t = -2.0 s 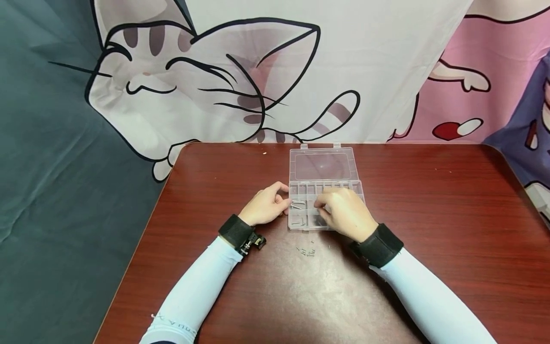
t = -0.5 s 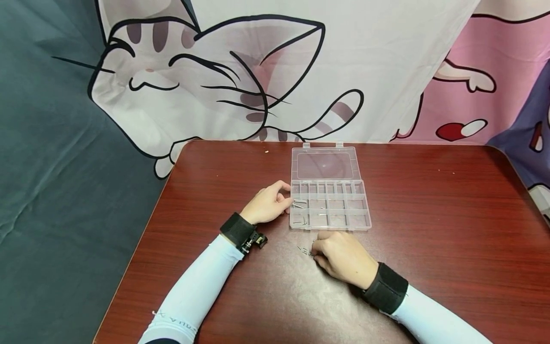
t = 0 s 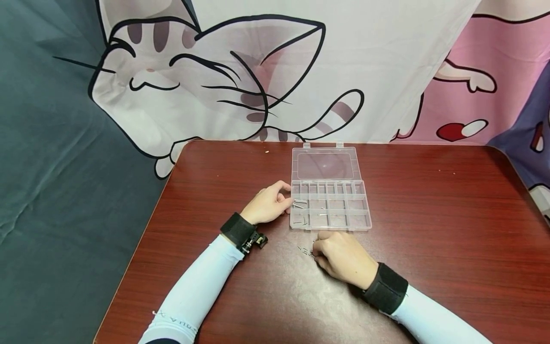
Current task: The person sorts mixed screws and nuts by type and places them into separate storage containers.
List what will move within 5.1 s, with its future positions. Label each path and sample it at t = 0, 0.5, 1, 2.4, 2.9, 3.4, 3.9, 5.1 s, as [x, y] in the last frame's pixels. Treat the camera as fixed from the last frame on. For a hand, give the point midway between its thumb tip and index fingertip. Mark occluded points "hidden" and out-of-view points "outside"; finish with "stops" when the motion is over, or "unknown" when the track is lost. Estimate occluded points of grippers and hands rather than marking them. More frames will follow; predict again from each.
small silver screw: [313, 254] [313, 254] [314, 253] [318, 201] [318, 201] [317, 201] [317, 201] hidden
right hand: [310, 259] [310, 258] [313, 259] [314, 203] [312, 201] [311, 201] [311, 201] [306, 252]

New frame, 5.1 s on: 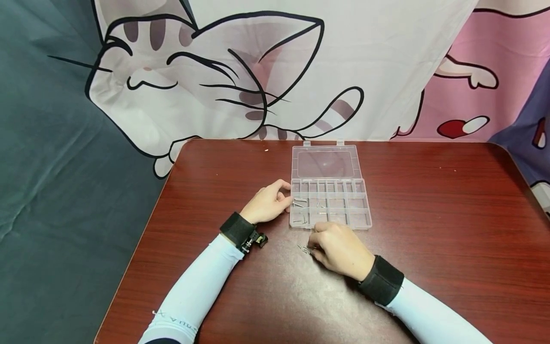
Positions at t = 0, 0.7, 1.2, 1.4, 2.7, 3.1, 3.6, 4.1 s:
small silver screw: [309, 249] [309, 249] [310, 248] [310, 247] [322, 209] stops
right hand: [306, 252] [308, 255] [310, 255] [311, 254] [316, 209] stops

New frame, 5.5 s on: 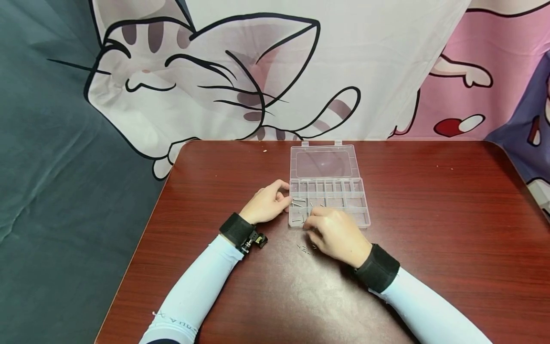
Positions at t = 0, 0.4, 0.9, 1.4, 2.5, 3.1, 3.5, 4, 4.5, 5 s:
small silver screw: [299, 247] [300, 246] [300, 246] [301, 245] [300, 244] [301, 241] [307, 224] [315, 205] [317, 201] [317, 200]
right hand: [301, 231] [298, 247] [298, 248] [299, 248] [297, 247] [297, 242] [303, 228] [311, 207] [313, 201] [313, 201]

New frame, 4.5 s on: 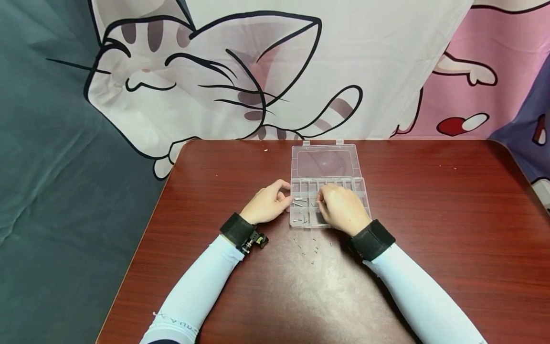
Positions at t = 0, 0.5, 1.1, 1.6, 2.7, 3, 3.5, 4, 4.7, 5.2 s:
right hand: [314, 201] [314, 201] [314, 202] [311, 206] [289, 241] [289, 242] [289, 242] [292, 244] stops

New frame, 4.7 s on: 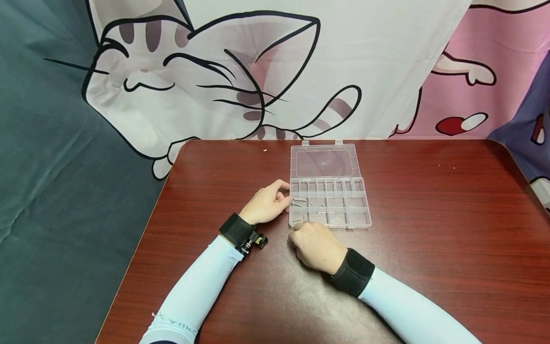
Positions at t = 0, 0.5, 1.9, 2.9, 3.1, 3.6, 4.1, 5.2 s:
small silver screw: [294, 242] [294, 242] [316, 202] [317, 202] [317, 202] hidden hidden hidden
right hand: [292, 246] [293, 247] [313, 205] [315, 205] [315, 205] [311, 207] [297, 220] [286, 238]

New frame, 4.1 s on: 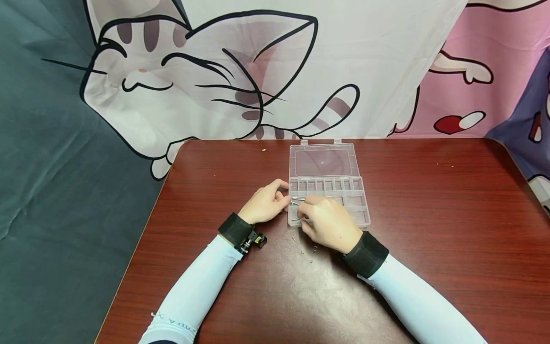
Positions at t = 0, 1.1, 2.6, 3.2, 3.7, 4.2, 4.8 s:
small silver screw: [293, 239] [290, 238] [292, 239] [293, 234] [314, 204] [318, 200] [318, 201]
right hand: [296, 219] [285, 237] [292, 242] [292, 238] [311, 208] [315, 204] [314, 203]

